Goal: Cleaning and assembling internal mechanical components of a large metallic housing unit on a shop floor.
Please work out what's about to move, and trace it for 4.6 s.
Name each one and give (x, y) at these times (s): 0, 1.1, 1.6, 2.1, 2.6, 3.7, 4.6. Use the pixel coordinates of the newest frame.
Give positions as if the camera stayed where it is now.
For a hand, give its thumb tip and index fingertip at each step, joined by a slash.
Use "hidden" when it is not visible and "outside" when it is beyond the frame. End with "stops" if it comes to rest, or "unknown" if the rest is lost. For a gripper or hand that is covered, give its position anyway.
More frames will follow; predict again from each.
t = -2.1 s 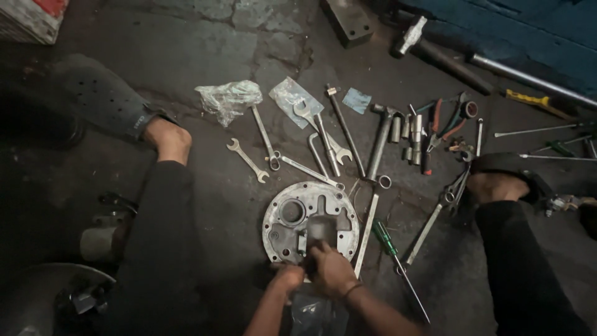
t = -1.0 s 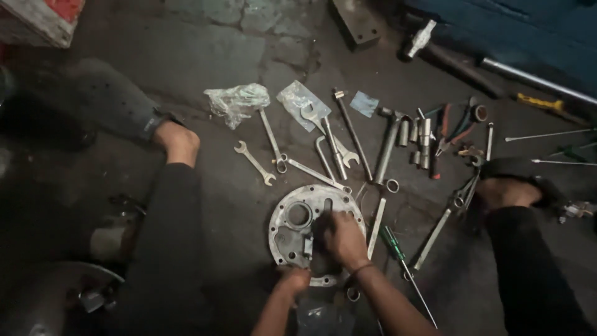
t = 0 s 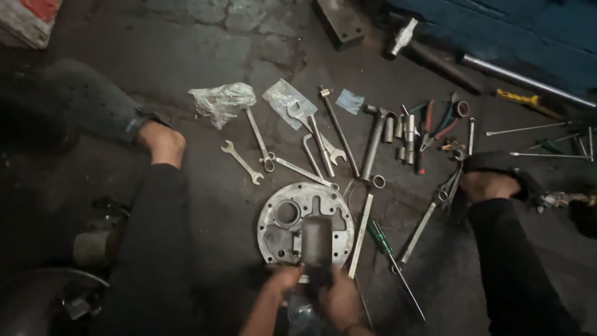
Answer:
dark cleaning rag: (319, 276) (273, 225) (275, 220) (277, 219) (280, 214) (281, 205) (324, 204)
left hand: (305, 266)/(302, 272) (306, 285)/(308, 288) (302, 286)/(301, 289) (301, 284)/(301, 286) (300, 285)/(299, 286) (239, 198)/(225, 191) (291, 265)/(263, 246)
right hand: (347, 262)/(353, 249) (278, 230)/(274, 213) (274, 215)/(284, 208) (286, 228)/(275, 227) (279, 210)/(280, 204) (282, 198)/(282, 192) (332, 191)/(338, 196)

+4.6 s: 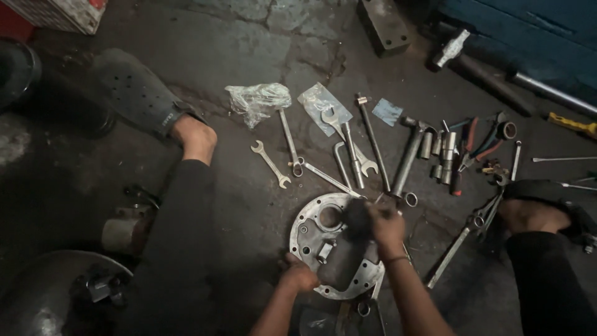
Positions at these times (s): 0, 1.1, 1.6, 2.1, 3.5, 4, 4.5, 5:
dark cleaning rag: (355, 219) (321, 217) (314, 219) (319, 222) (339, 223) (321, 219) (321, 224) (323, 224)
right hand: (366, 206)/(371, 212) (326, 208)/(332, 205) (314, 215)/(322, 204) (325, 220)/(326, 220) (351, 210)/(351, 206) (327, 209)/(334, 208) (322, 215)/(325, 213) (328, 209)/(334, 211)

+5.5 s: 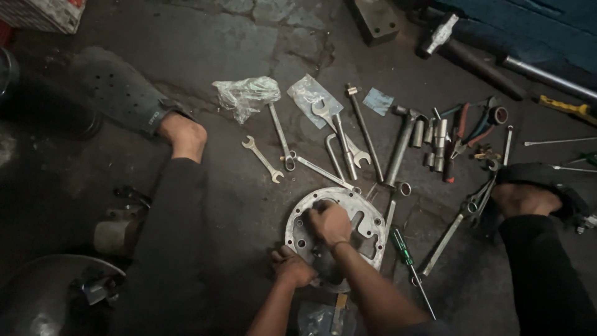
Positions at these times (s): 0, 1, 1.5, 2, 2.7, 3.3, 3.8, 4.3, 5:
dark cleaning rag: (312, 219) (320, 221) (321, 223) (312, 218) (363, 208) (323, 206) (334, 214) (356, 222) (368, 254)
right hand: (311, 210)/(317, 205) (323, 203)/(330, 197) (318, 204)/(321, 204) (324, 201)/(327, 200) (380, 192)/(386, 190) (332, 198)/(325, 188) (346, 202)/(355, 202) (359, 231)/(355, 213) (367, 268)/(370, 247)

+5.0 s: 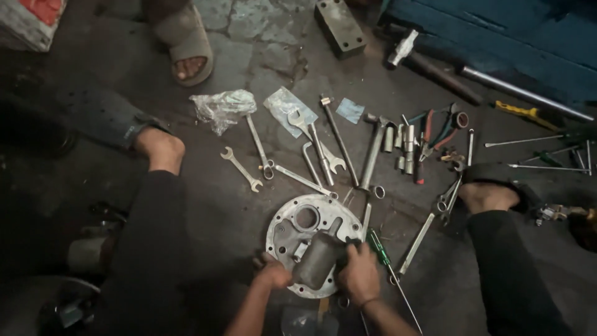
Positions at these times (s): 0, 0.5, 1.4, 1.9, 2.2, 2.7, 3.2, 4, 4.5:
dark cleaning rag: (347, 256) (349, 245) (316, 250) (314, 273) (323, 246) (318, 258) (316, 238) (332, 215) (321, 248)
left hand: (291, 284)/(265, 258) (293, 280)/(270, 259) (294, 282)/(271, 259) (290, 285)/(285, 272) (293, 282)/(261, 254) (294, 278)/(259, 252) (291, 280)/(262, 256) (277, 287)/(250, 265) (281, 298)/(252, 276)
right hand: (347, 269)/(348, 249) (355, 256)/(354, 240) (317, 268)/(316, 251) (330, 277)/(315, 270) (326, 261)/(323, 239) (325, 253)/(317, 252) (320, 253)/(316, 234) (339, 232)/(343, 217) (333, 255)/(335, 243)

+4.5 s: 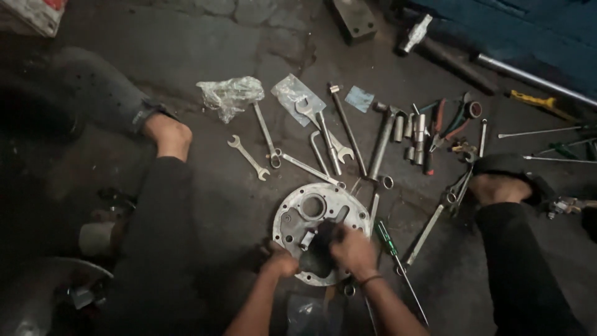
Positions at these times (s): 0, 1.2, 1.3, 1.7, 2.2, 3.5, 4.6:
round metal housing cover: (321, 234) (313, 236) (314, 237) (314, 238) (312, 276) (284, 268) (280, 271)
dark cleaning rag: (325, 239) (403, 292) (397, 283) (393, 279) (388, 272) (392, 290) (392, 290)
left hand: (284, 288)/(255, 265) (311, 284)/(313, 268) (314, 285)/(315, 270) (315, 288)/(316, 276) (318, 259)/(307, 257) (257, 229)/(249, 241) (264, 236)/(236, 234)
right hand: (337, 246)/(339, 233) (419, 313)/(417, 288) (413, 307)/(413, 283) (404, 299)/(405, 276) (396, 290)/(399, 271) (337, 321)/(345, 318) (334, 310)/(343, 314)

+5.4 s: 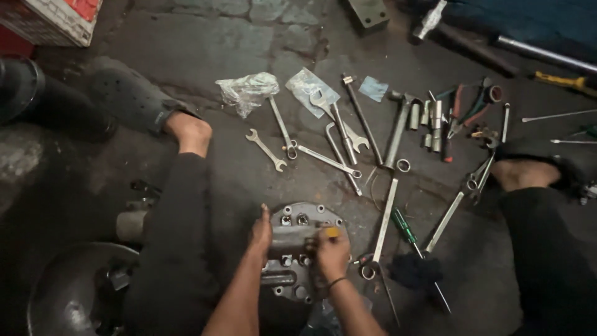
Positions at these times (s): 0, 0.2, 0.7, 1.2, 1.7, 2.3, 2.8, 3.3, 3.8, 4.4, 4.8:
yellow-handled metal scraper: (327, 235) (335, 229) (336, 229) (362, 239) (363, 240) (357, 242) (352, 241) (358, 258) (363, 262) (359, 267) (357, 264)
left hand: (263, 207)/(268, 221) (258, 205)/(264, 219) (263, 202)/(268, 216) (295, 228)/(263, 219) stops
right hand: (320, 230)/(321, 228) (323, 223)/(325, 224) (332, 229)/(336, 228) (356, 235)/(362, 235) (351, 240)/(353, 239) (346, 242)/(349, 243) (344, 242)/(348, 244) (350, 264)/(355, 260) (352, 270)/(358, 265) (352, 272)/(359, 267) (351, 266)/(353, 268)

